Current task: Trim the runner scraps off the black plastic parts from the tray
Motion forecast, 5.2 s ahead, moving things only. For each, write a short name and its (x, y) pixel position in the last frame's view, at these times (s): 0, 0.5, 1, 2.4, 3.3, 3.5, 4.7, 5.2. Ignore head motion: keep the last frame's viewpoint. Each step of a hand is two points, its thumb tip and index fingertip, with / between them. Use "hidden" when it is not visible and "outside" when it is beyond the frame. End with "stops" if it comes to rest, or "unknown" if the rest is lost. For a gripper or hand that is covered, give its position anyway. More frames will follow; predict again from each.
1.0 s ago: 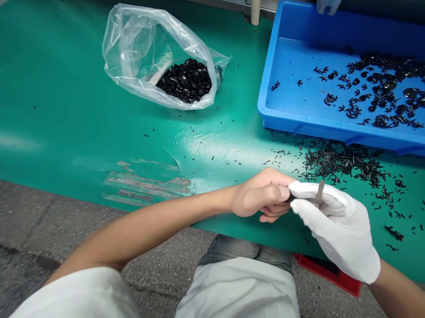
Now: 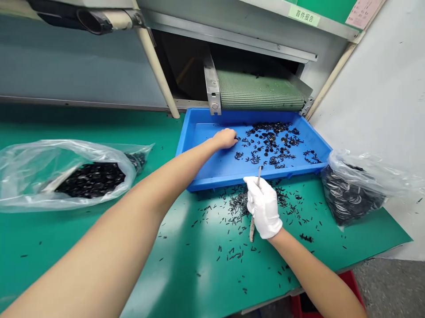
thin metal trimming knife: (255, 205) (236, 218) (218, 250) (230, 242) (232, 251) (244, 229) (264, 200) (228, 227)
handful of black plastic parts: hidden hidden hidden (170, 267) (153, 246) (148, 240) hidden hidden
small round black plastic part: (237, 138) (215, 239) (202, 259) (188, 253) (178, 233) hidden hidden hidden
left hand: (238, 143)/(237, 141) (221, 242)/(210, 240) (199, 266)/(201, 265) (189, 259)/(187, 262) (177, 238)/(182, 239) (159, 208)/(152, 236) (265, 148)/(259, 151) (211, 239)/(204, 244)
right hand: (248, 180)/(245, 182) (224, 229)/(213, 212) (206, 264)/(204, 268) (219, 249)/(200, 242) (214, 226)/(210, 234) (236, 197)/(229, 202) (265, 172)/(256, 171) (206, 247)/(210, 240)

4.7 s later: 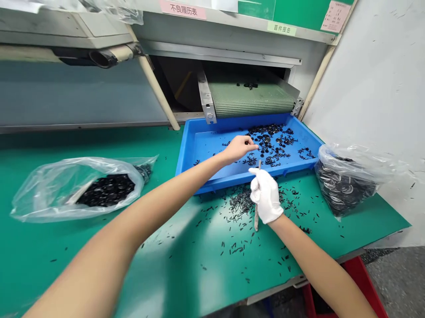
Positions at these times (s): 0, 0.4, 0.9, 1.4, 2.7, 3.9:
thin metal trimming knife: (258, 196) (225, 222) (218, 227) (220, 223) (233, 233) (234, 213)
small round black plastic part: hidden (213, 232) (207, 232) (204, 231) (194, 215) hidden
left hand: (257, 149)/(252, 153) (209, 233)/(205, 240) (204, 235)/(206, 242) (202, 232)/(206, 238) (192, 215)/(200, 218) (187, 227)/(189, 239)
right hand: (256, 171)/(249, 171) (206, 241)/(210, 235) (209, 240)/(203, 231) (216, 231)/(203, 226) (219, 206)/(212, 213) (220, 210)/(219, 209)

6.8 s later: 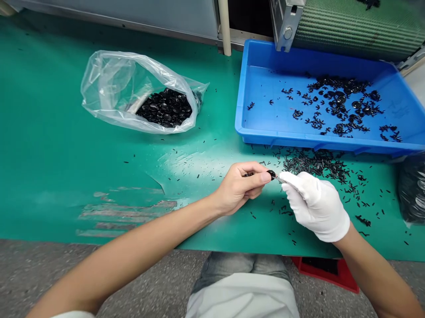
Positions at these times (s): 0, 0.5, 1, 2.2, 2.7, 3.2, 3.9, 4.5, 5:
thin metal trimming knife: (292, 185) (293, 194) (293, 203) (309, 194) (314, 203) (308, 206) (303, 199) stops
handful of black plastic parts: (249, 175) (252, 187) (256, 192) (252, 196) (249, 196) (246, 175) (261, 189) (250, 195) (243, 190)
small round black plastic part: (271, 174) (276, 187) hidden (270, 190) (266, 185) (265, 169) (279, 189) (269, 206) hidden
left hand: (275, 178)/(268, 181) (286, 196)/(274, 195) (284, 205)/(270, 208) (278, 198)/(275, 200) (271, 189)/(270, 189) (268, 172)/(266, 175) (284, 192)/(275, 192) (271, 202)/(267, 216) (257, 186)/(256, 196)
right hand: (287, 189)/(280, 178) (282, 195)/(279, 181) (282, 203)/(266, 198) (290, 197)/(278, 183) (284, 191)/(277, 176) (294, 178)/(283, 190) (286, 180)/(293, 193) (276, 211)/(277, 204) (285, 185)/(291, 194)

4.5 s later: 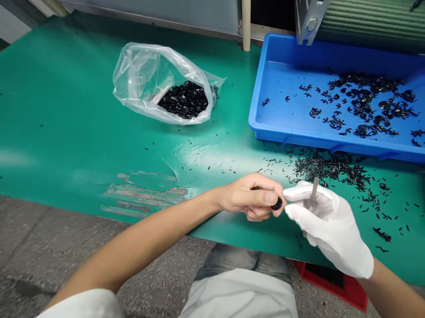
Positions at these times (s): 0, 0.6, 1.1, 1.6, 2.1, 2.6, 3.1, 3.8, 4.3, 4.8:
thin metal trimming knife: (313, 198) (313, 200) (322, 202) (333, 201) (343, 170) (354, 160) (365, 150) (296, 179) (319, 190) (318, 197)
left hand: (279, 199)/(273, 214) (265, 181)/(264, 192) unknown
right hand: (283, 210)/(285, 202) (295, 184)/(301, 194) (312, 170)/(305, 176) (327, 164)/(308, 170) (353, 156)/(327, 150) (334, 157)/(316, 144) (369, 143)/(353, 132) (296, 182)/(284, 165) (295, 180)/(285, 165) (293, 183)/(286, 165)

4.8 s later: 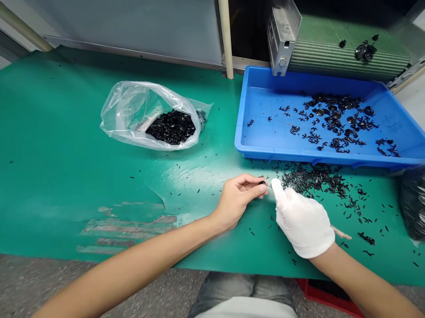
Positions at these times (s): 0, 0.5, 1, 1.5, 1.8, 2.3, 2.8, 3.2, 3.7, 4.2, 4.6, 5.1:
thin metal trimming knife: (307, 210) (299, 223) (315, 194) (318, 185) (321, 185) (328, 182) (291, 196) (285, 194) (295, 197) (310, 210) (314, 222) (295, 234)
small round black plastic part: hidden hidden hidden hidden hidden (320, 91) (278, 205) (274, 200) (267, 196) (262, 199) stops
left hand: (268, 188)/(263, 183) (268, 184)/(263, 179) (286, 132)/(283, 136) (308, 116)/(307, 116) (299, 105)/(296, 105) (321, 104)/(316, 106) (286, 195)/(271, 209) (277, 192)/(268, 211) (271, 199)/(269, 208) (264, 205)/(266, 213) (264, 203)/(265, 211) (262, 199)/(264, 207)
right hand: (283, 199)/(275, 181) (274, 193)/(270, 204) (321, 160)/(306, 159) (323, 154)/(311, 156) (329, 154)/(313, 155) (337, 151)/(321, 151) (271, 212)/(275, 196) (275, 204)/(277, 203) (288, 200)/(276, 194) (284, 208)/(275, 195) (290, 212)/(275, 194) (272, 209)/(266, 225)

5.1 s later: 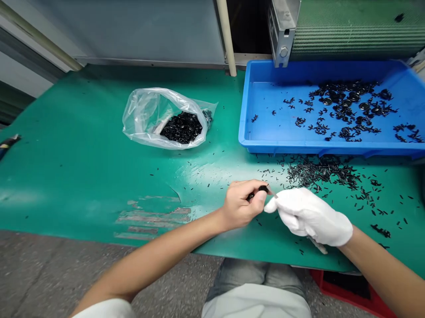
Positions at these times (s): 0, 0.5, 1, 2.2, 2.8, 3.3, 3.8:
thin metal trimming knife: (297, 222) (319, 194) (328, 178) (283, 193) (312, 201) (287, 206) (332, 180)
small round black plastic part: (263, 189) (259, 157) hidden hidden hidden hidden hidden
small round black plastic part: hidden hidden hidden (274, 193) (264, 191) (261, 187) hidden
left hand: (265, 190)/(268, 197) (267, 145)/(257, 162) (342, 111)/(335, 113) (274, 195)/(269, 206) (268, 195)/(269, 201) (266, 191)/(270, 196) (291, 128)/(275, 149)
right hand: (274, 199)/(269, 214) (317, 157)/(301, 160) (331, 146)/(316, 148) (275, 198)/(262, 191) (290, 199)/(273, 185) (273, 199)/(268, 213) (337, 144)/(324, 144)

